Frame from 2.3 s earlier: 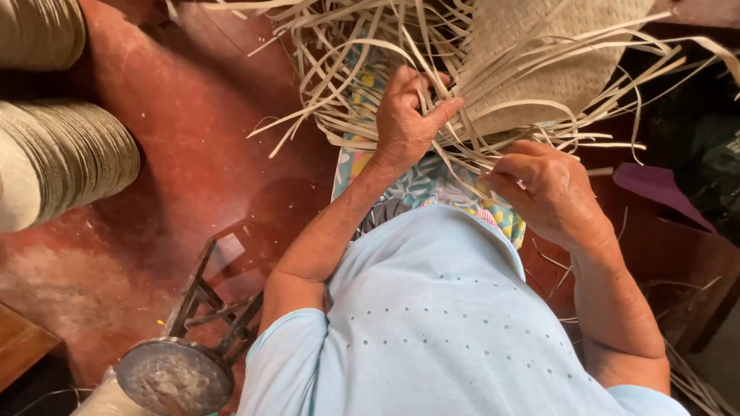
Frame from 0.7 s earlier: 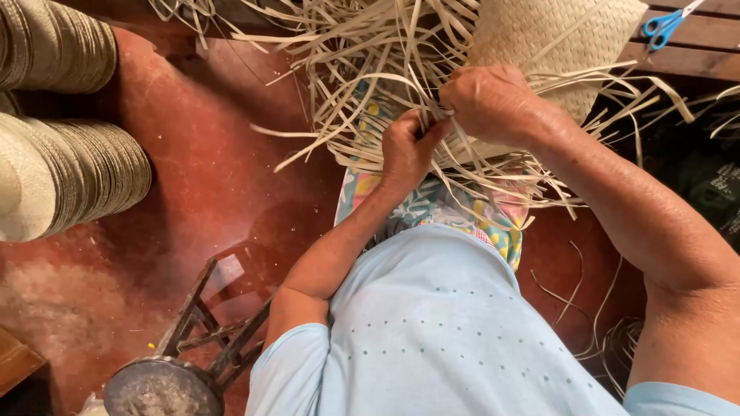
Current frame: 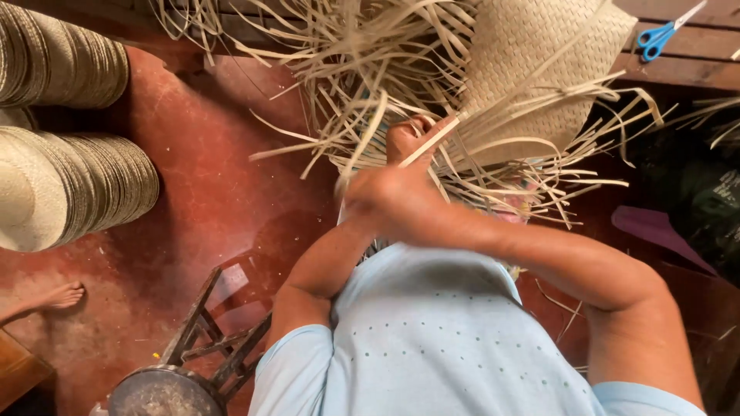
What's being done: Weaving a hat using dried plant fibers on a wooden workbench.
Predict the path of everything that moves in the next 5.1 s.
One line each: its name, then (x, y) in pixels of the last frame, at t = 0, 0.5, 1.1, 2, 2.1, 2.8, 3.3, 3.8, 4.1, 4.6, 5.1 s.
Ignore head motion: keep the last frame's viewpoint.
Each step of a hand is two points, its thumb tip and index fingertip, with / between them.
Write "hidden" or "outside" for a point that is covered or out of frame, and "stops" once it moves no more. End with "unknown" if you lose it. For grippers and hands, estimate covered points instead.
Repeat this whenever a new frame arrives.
left hand: (441, 119)/(434, 146) (423, 219)/(413, 230) (420, 156)/(416, 147) (424, 157)/(426, 151) (427, 161)/(427, 155) (426, 150)/(425, 154) (423, 154)/(423, 153) (421, 148)/(419, 157) (428, 148)/(425, 158) stops
right hand: (355, 225)/(356, 215) (462, 147)/(474, 146) (452, 154)/(470, 165) (422, 167)/(422, 167) (423, 149)/(423, 155) (492, 147)/(484, 153) (424, 147)/(414, 146) (421, 163)/(427, 162) (427, 181)/(431, 175) (437, 184)/(455, 189) (439, 146)/(438, 166)

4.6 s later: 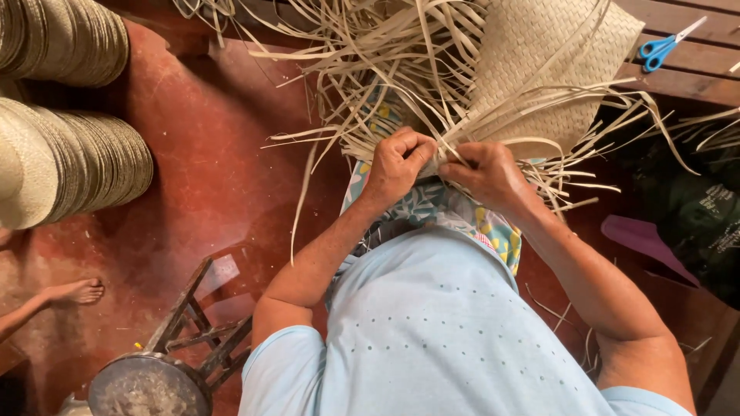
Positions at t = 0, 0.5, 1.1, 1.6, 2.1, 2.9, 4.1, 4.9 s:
left hand: (435, 143)/(434, 151) (435, 142)/(434, 152) (435, 142)/(433, 146) (434, 143)/(427, 151) (443, 136)/(423, 158) (443, 131)/(425, 153) (449, 138)/(436, 151) (446, 124)/(440, 140)
right hand: (442, 178)/(460, 184) (449, 139)/(447, 159) (441, 129)/(449, 139) (433, 141)/(462, 145) (455, 148)/(461, 137) (461, 170)/(457, 166) (446, 121)/(457, 114) (468, 144)/(475, 140)

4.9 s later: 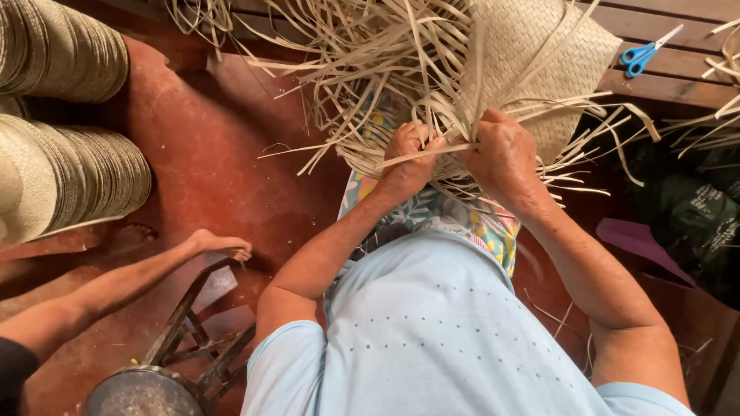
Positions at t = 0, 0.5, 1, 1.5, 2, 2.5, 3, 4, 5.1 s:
partly woven straw hat with loose fibers: (513, 84) (512, 85) (510, 84) (512, 84) (512, 63) (512, 73) (510, 83) (513, 91) (506, 90)
left hand: (438, 134)/(433, 149) (440, 137)/(431, 155) (443, 137)/(438, 147) (437, 136)/(438, 143) (447, 145)/(443, 153) (449, 136)/(443, 152) (453, 130)/(437, 146) (389, 41)/(398, 67) (452, 136)/(425, 145)
right hand: (460, 152)/(467, 148) (477, 149)/(484, 151) (456, 168)/(467, 163) (466, 138)/(459, 147) (466, 123)/(453, 93) (446, 125)/(451, 132) (519, 161)/(520, 150) (465, 186)/(479, 202) (513, 178)/(513, 177)

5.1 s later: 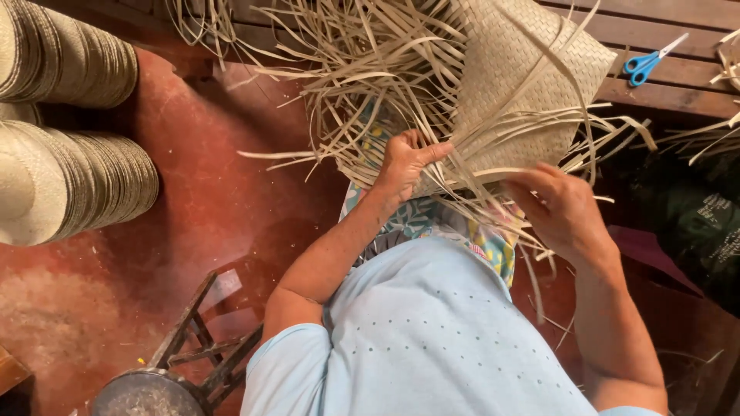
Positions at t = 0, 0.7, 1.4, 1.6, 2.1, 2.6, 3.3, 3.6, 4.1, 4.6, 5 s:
left hand: (452, 143)/(426, 152) (451, 131)/(430, 152) (429, 205)/(426, 203) (423, 160)/(396, 158) (434, 132)/(431, 148) (415, 159)/(413, 153) (415, 164)/(417, 158) (423, 161)/(419, 156) (418, 158)/(417, 165) (417, 162)/(420, 156) (420, 159)/(425, 155)
right hand: (513, 186)/(513, 185) (423, 150)/(423, 146) (440, 165)/(455, 170) (438, 172)/(448, 175) (439, 174)/(444, 177) (438, 166)/(448, 169) (415, 150)/(410, 149) (425, 124)/(427, 127) (577, 80)/(566, 94) (434, 156)/(430, 155) (432, 161)/(434, 166)

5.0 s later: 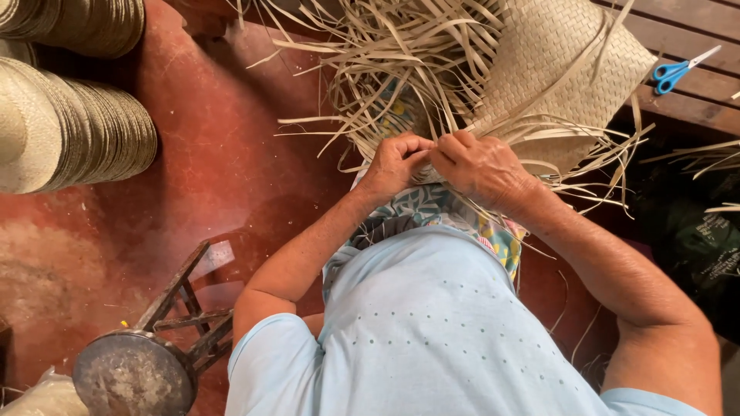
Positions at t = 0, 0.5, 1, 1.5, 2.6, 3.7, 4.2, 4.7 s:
left hand: (434, 152)/(440, 149) (435, 154)/(440, 147) (439, 153)/(437, 161) (439, 151)/(441, 155) (443, 155)/(438, 156) (452, 149)/(429, 167) (446, 141)/(427, 160) (452, 148)/(435, 161)
right hand: (446, 156)/(448, 162) (449, 147)/(454, 149) (457, 118)/(456, 125) (440, 157)/(455, 161) (444, 136)/(438, 128) (451, 179)/(458, 179) (478, 160)/(493, 163) (457, 170)/(469, 166)

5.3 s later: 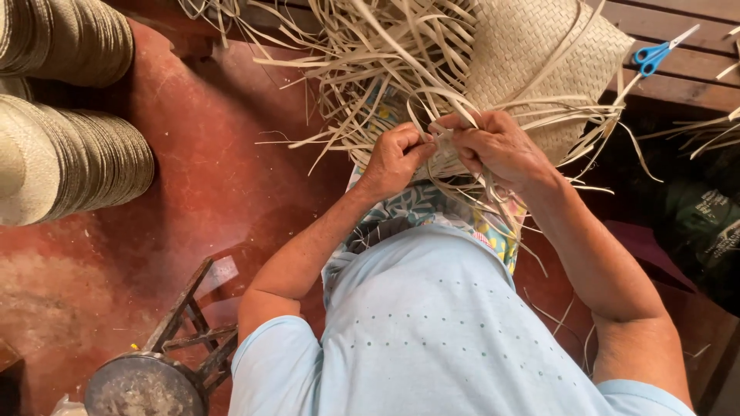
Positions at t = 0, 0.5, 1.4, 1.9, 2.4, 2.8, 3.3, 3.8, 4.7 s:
partly woven straw hat with loose fibers: (518, 83) (522, 68) (519, 76) (521, 76) (518, 79) (518, 77) (516, 75) (518, 69) (513, 66)
left hand: (434, 145)/(419, 157) (441, 145)/(428, 157) (438, 143)/(418, 158) (449, 138)/(446, 135) (447, 135)/(436, 151) (450, 136)/(438, 150) (448, 133)/(442, 148) (447, 138)/(444, 144) (450, 127)/(426, 146)
right hand: (461, 141)/(445, 131) (449, 121)/(433, 104) (450, 145)/(472, 147) (461, 147)/(467, 138) (470, 147)/(487, 149) (459, 164)/(469, 162) (456, 131)/(466, 149) (455, 130)/(459, 127) (518, 167)/(519, 147)

